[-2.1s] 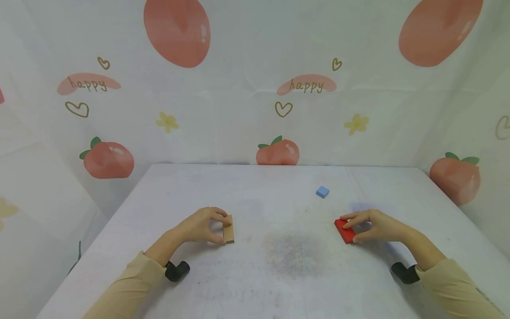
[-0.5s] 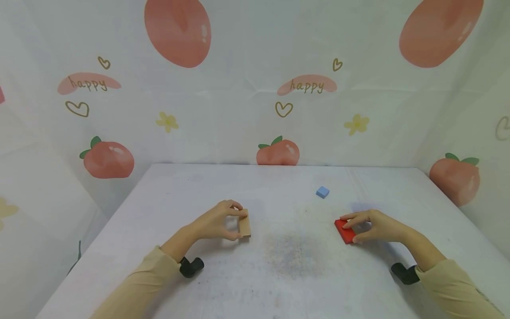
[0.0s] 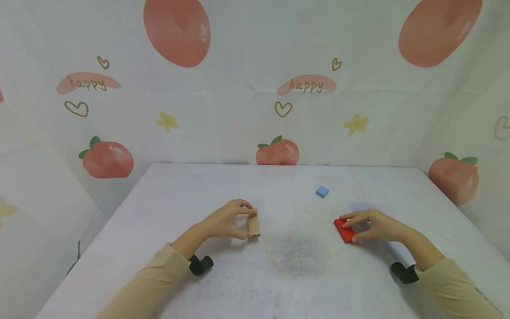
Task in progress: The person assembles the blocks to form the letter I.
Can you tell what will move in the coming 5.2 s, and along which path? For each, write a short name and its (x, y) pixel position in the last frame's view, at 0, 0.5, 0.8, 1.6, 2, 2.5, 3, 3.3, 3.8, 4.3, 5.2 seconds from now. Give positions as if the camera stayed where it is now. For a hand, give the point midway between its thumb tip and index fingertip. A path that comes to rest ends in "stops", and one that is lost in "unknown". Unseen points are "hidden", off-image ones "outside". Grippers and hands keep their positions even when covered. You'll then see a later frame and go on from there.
plain wooden rectangular block: (254, 223) (261, 223) (266, 223) (278, 223) (282, 224) (289, 220) (291, 217) stops
left hand: (251, 226) (258, 227) (263, 226) (275, 227) (280, 229) (287, 223) stops

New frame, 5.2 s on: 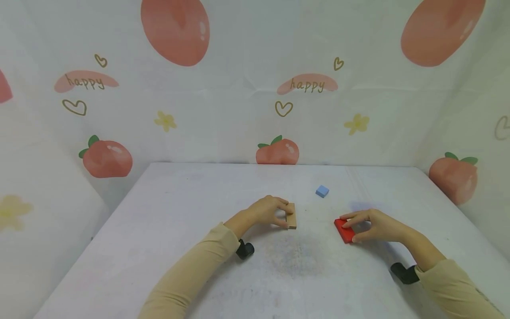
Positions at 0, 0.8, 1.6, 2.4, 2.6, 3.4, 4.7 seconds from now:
red rectangular block: (345, 230) (344, 229) (344, 229) (343, 229) (342, 229) (332, 229) (318, 233)
right hand: (346, 237) (346, 235) (345, 234) (346, 231) (344, 231) (335, 230) (321, 234)

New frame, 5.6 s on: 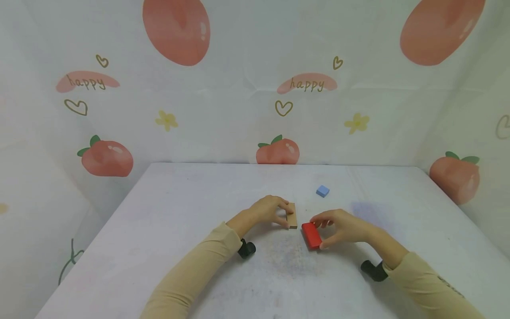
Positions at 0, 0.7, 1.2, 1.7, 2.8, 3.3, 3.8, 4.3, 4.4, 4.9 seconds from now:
red rectangular block: (312, 236) (307, 239) (304, 241) (301, 241) (296, 243) (294, 243) stops
right hand: (314, 237) (309, 241) (306, 242) (304, 243) (298, 245) (296, 246) (299, 245) stops

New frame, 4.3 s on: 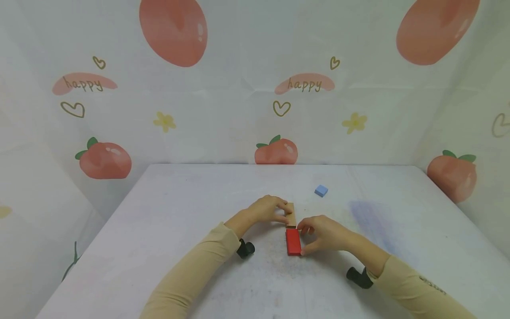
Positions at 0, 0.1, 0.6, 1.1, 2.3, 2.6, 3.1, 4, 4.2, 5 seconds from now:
left hand: (289, 219) (288, 219) (288, 219) (288, 219) (289, 220) (289, 223) (289, 229) stops
right hand: (298, 244) (298, 244) (297, 243) (297, 242) (297, 241) (297, 241) (298, 241) (298, 241) (299, 239) (320, 207)

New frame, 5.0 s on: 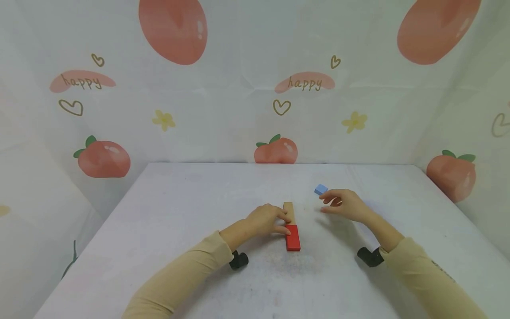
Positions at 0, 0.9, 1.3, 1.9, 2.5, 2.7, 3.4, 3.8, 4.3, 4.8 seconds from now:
small blue square block: (320, 190) (320, 190) (320, 190) (321, 189) (320, 190) (319, 190) (319, 191) (316, 191) (312, 192) (308, 192)
right hand: (320, 206) (327, 190) (327, 190) (323, 192) (323, 193) (323, 192) (322, 192) (320, 192) (315, 193) (310, 193)

